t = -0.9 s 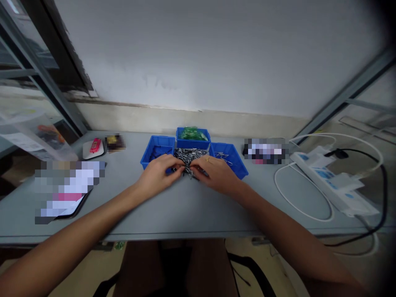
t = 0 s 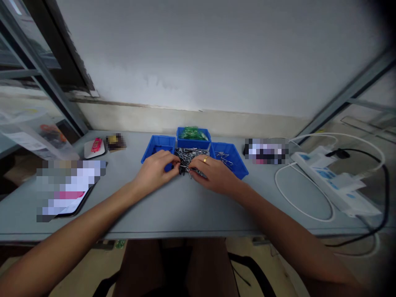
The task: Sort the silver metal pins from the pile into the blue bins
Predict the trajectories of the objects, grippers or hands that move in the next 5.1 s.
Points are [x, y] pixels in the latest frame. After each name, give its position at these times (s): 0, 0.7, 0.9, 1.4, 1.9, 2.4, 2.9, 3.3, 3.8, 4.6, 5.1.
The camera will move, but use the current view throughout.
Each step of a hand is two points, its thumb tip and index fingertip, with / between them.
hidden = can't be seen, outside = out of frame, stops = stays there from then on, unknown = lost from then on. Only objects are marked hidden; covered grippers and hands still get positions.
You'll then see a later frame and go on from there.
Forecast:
left hand: [178, 165]/[179, 164] [160, 151]/[159, 150] [161, 153]/[160, 152] [180, 169]/[181, 166] [180, 169]/[182, 166] [180, 170]/[182, 168] [183, 174]/[184, 173] [183, 177]/[183, 175] [182, 170]/[184, 168] [183, 172]/[183, 171] [184, 174]/[186, 170]
right hand: [192, 172]/[189, 170] [188, 185]/[186, 183] [189, 184]/[186, 180] [191, 179]/[188, 179] [194, 178]/[189, 179] [195, 178]/[188, 178] [193, 176]/[185, 174] [193, 175]/[187, 175] [191, 169]/[189, 169] [191, 171]/[189, 171] [189, 171]/[188, 170]

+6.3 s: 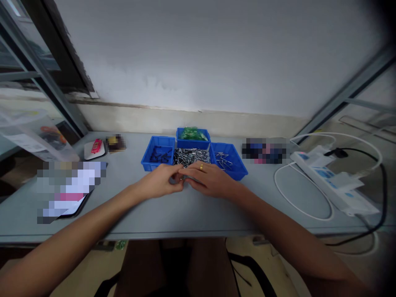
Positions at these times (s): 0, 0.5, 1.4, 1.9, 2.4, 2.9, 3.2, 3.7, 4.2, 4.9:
left hand: [180, 183]/[180, 182] [185, 174]/[185, 172] [184, 171]/[184, 171] [186, 173]/[186, 172] [185, 169]/[186, 168] [181, 171]/[181, 171] [183, 172]/[185, 172] [186, 170]/[187, 169] [183, 167]/[184, 168] [182, 165]/[183, 165]
right hand: [190, 179]/[180, 174] [192, 171]/[188, 170] [192, 172]/[185, 167] [191, 172]/[187, 170] [192, 170]/[190, 169] [190, 173]/[185, 167] [192, 173]/[183, 166] [192, 169]/[188, 167] [195, 164]/[191, 162] [195, 164]/[193, 164]

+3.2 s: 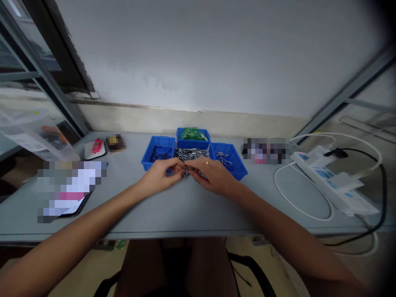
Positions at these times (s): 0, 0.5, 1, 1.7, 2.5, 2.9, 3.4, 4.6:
left hand: [183, 172]/[185, 172] [186, 170]/[187, 169] [183, 167]/[184, 168] [182, 164]/[183, 164] [184, 168]/[183, 167] [185, 168]/[185, 166] [181, 165]/[182, 164] [185, 184]/[187, 181]
right hand: [192, 173]/[183, 166] [192, 169]/[188, 167] [195, 164]/[191, 162] [195, 164]/[193, 164] [192, 169]/[187, 164] [192, 168]/[189, 167] [196, 163]/[194, 163] [216, 153]/[218, 155]

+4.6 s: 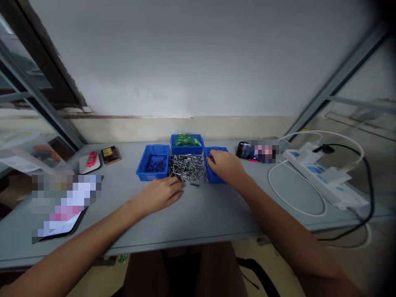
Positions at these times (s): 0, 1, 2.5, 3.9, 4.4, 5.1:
left hand: [181, 192]/[184, 188] [178, 187]/[178, 188] [181, 192]/[183, 191] [183, 182]/[187, 182] [183, 181]/[181, 183] [179, 177]/[181, 174]
right hand: [210, 158]/[213, 160] [190, 185]/[189, 186] [188, 191]/[190, 192] [185, 179]/[184, 177] [189, 180]/[182, 180] [188, 178]/[184, 176]

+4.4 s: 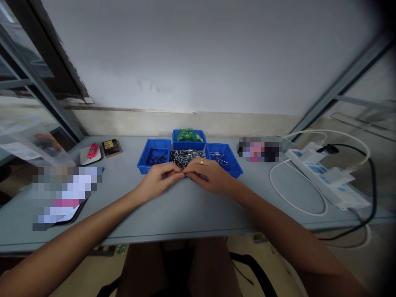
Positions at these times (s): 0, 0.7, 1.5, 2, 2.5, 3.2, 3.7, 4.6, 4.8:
left hand: [183, 175]/[182, 177] [180, 170]/[181, 168] [183, 178]/[184, 176] [178, 171]/[180, 170] [177, 182]/[177, 183] [162, 158]/[161, 158] [172, 167]/[172, 165] [177, 173]/[178, 171] [178, 176]/[179, 174]
right hand: [190, 173]/[182, 173] [189, 172]/[185, 170] [190, 179]/[179, 175] [190, 173]/[183, 170] [186, 177]/[182, 174] [186, 178]/[184, 175] [189, 179]/[187, 181] [194, 174]/[189, 175] [195, 170]/[191, 171]

